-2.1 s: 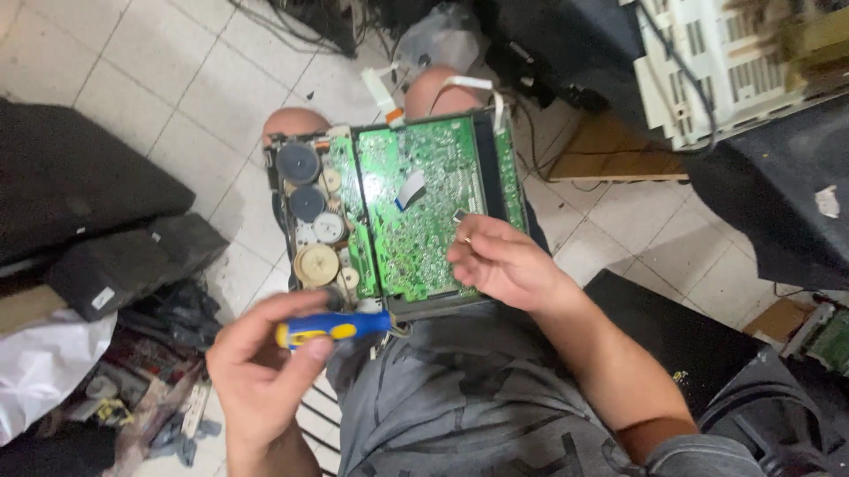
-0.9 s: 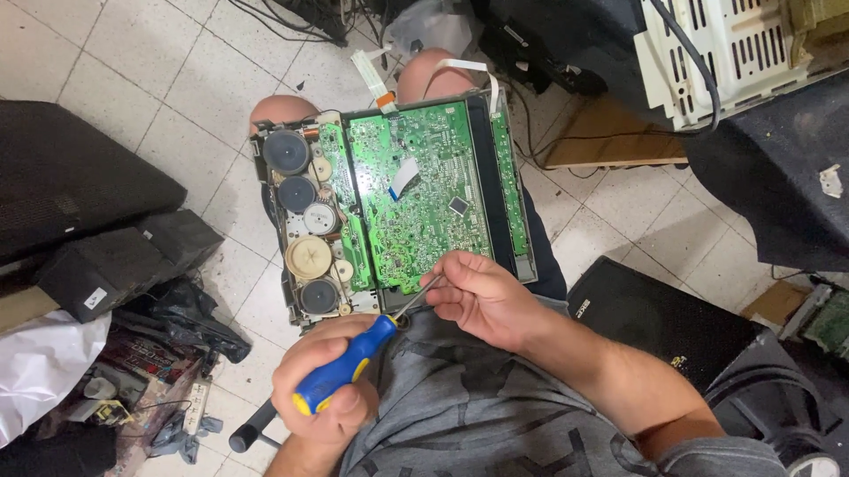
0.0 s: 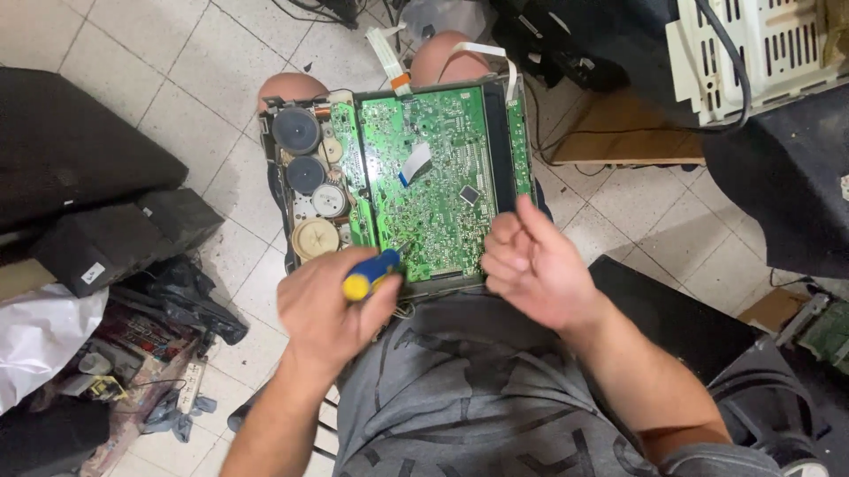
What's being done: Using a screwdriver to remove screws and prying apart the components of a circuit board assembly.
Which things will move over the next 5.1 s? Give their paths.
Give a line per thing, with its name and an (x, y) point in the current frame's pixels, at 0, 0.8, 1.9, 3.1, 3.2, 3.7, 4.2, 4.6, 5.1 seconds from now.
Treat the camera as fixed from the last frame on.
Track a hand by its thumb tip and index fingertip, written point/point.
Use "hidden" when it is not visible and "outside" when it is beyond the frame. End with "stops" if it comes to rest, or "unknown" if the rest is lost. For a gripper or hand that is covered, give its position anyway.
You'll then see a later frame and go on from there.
blue and yellow screwdriver: (374, 270) (403, 235) hidden hidden hidden hidden hidden hidden hidden
left hand: (392, 277)/(368, 250) (434, 236)/(407, 208) (428, 230)/(412, 228) (421, 234)/(418, 249) (427, 242)/(426, 253) (418, 242)/(427, 254) (414, 254)/(425, 255) (409, 248)/(400, 247) (413, 251)/(392, 264)
right hand: (524, 193)/(501, 237) (512, 194)/(492, 222) (427, 229)/(425, 202) (426, 218)/(446, 231) (430, 218)/(443, 228) (425, 217)/(437, 223) (422, 217)/(432, 223) (415, 220)/(427, 224) (416, 221)/(427, 228)

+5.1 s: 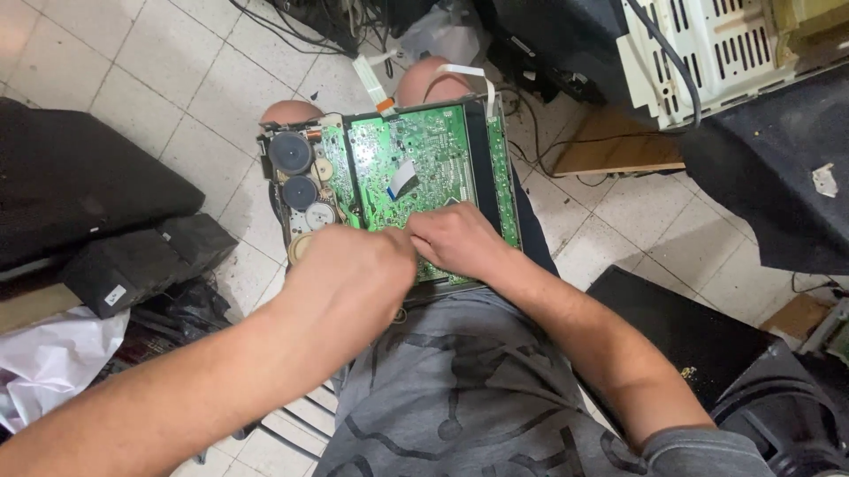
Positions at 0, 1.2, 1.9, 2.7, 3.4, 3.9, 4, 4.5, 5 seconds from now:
blue and yellow screwdriver: hidden (345, 248) hidden hidden hidden (357, 264) hidden hidden hidden
green circuit board assembly with gears: (393, 204) (390, 198) (414, 180) (408, 184) (408, 183) (399, 188) (397, 186) (390, 189) (389, 191)
left hand: (398, 258)/(379, 270) (379, 235)/(372, 262) (373, 254)/(370, 274) (370, 269)/(368, 273) (358, 268)/(362, 270) (395, 246)/(389, 261) (387, 258)/(380, 264) (371, 263)/(354, 275) (373, 251)/(371, 260)
right hand: (409, 231)/(420, 237) (393, 227)/(413, 230) (398, 229)/(418, 239) (397, 233)/(422, 245) (401, 233)/(417, 240) (392, 236)/(414, 242) (394, 235)/(414, 241) (391, 235)/(396, 236) (395, 232)/(414, 241)

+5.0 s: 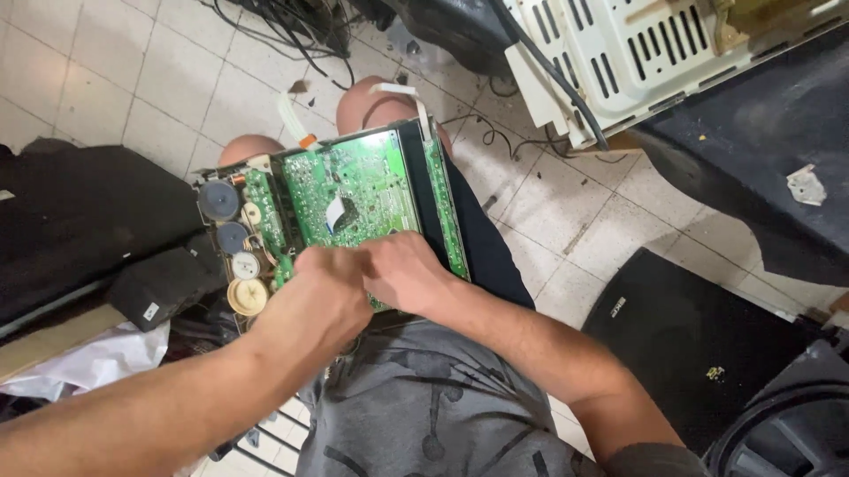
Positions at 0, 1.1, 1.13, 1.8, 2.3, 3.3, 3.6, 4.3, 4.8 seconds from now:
blue and yellow screwdriver: hidden (286, 297) (280, 303) (211, 356) (232, 338) (260, 331) (263, 341) (273, 336) (275, 339)
left hand: (322, 293)/(319, 302) (288, 319)/(275, 301) (285, 323)/(274, 303) (232, 376)/(176, 352) (205, 350)/(195, 320) (252, 337)/(227, 309) (253, 348)/(233, 333) (269, 342)/(247, 326) (268, 344)/(245, 329)
right hand: (355, 263)/(375, 272) (464, 217)/(453, 222) (458, 223)/(449, 224) (422, 260)/(410, 229) (441, 241)/(435, 217) (427, 255)/(419, 247) (416, 279)/(414, 274) (408, 287)/(403, 278) (395, 297)/(382, 274)

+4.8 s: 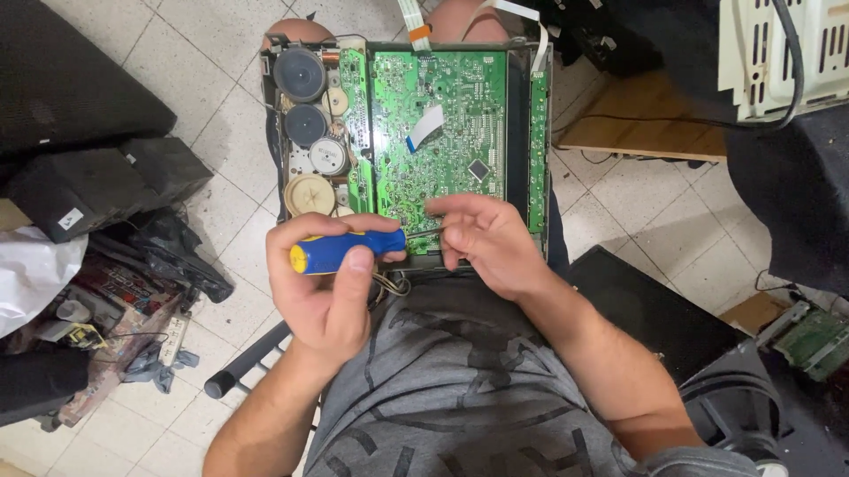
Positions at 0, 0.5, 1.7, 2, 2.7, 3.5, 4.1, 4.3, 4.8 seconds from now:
blue and yellow screwdriver: (367, 246) (374, 280) (374, 276) (385, 277) (401, 271) (393, 266) (387, 263) stops
left hand: (358, 251)/(330, 228) (400, 271)/(381, 258) (394, 293)/(380, 243) (368, 318)/(402, 259) (410, 316)/(381, 264) (378, 308)/(375, 260) (360, 317)/(381, 261) (387, 303)/(381, 255) (383, 296)/(359, 268)
right hand: (449, 234)/(436, 208) (473, 201)/(441, 206) (395, 258)/(382, 252) (397, 263)/(377, 247) (384, 278)/(377, 261) (394, 267)/(367, 253) (395, 259)/(380, 250) stops

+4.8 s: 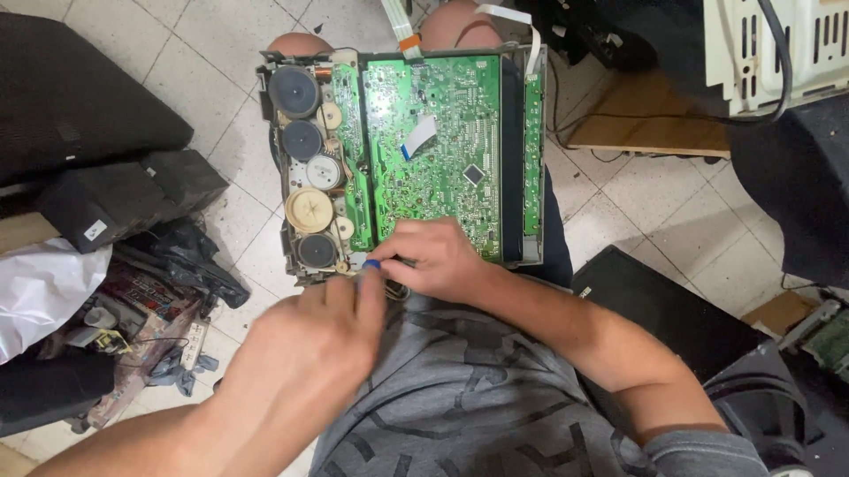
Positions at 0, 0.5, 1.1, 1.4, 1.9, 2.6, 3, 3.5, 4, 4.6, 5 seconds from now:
blue and yellow screwdriver: (371, 268) (368, 271) (345, 298) (345, 332) (354, 273) (354, 276) (364, 301) (408, 280) (433, 282) (429, 287) (426, 275)
left hand: (370, 300)/(346, 273) (361, 302)/(351, 285) (318, 334)/(320, 295) (360, 353)/(360, 280) (342, 285)/(326, 250) (304, 287)/(310, 254) (372, 313)/(351, 274) (432, 286)/(416, 255) (445, 289)/(437, 252) (423, 347)/(450, 295) (413, 334)/(427, 289)
right hand: (383, 262)/(375, 258) (384, 264)/(377, 261) (538, 191)/(520, 200) (504, 232)/(471, 207) (452, 268)/(441, 224) (471, 266)/(445, 219) (497, 236)/(484, 175) (507, 206)/(491, 203) (449, 249)/(429, 241) (429, 275)/(416, 265) (431, 272)/(423, 269)

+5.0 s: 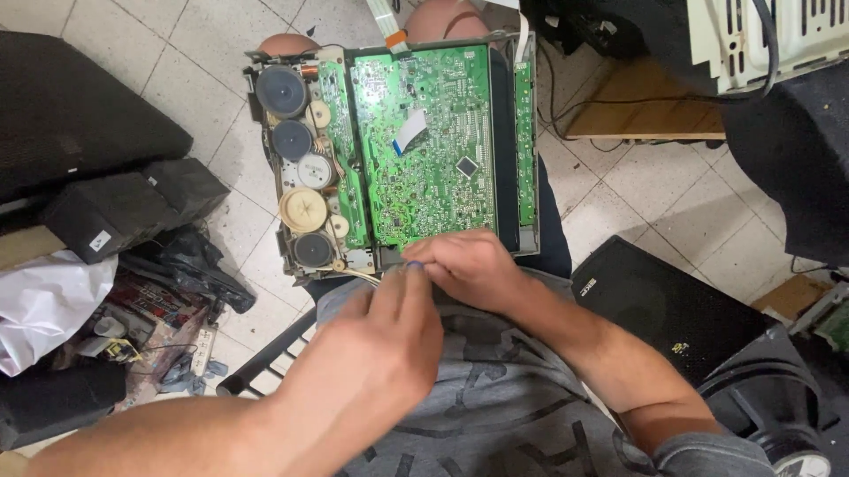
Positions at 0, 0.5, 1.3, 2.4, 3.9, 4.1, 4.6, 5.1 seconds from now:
left hand: (404, 327)/(416, 282) (411, 315)/(420, 282) (399, 300)/(411, 263) (392, 303)/(405, 280) (402, 304)/(407, 289) (401, 297)/(407, 272) (402, 302)/(406, 291) (416, 292)/(389, 258)

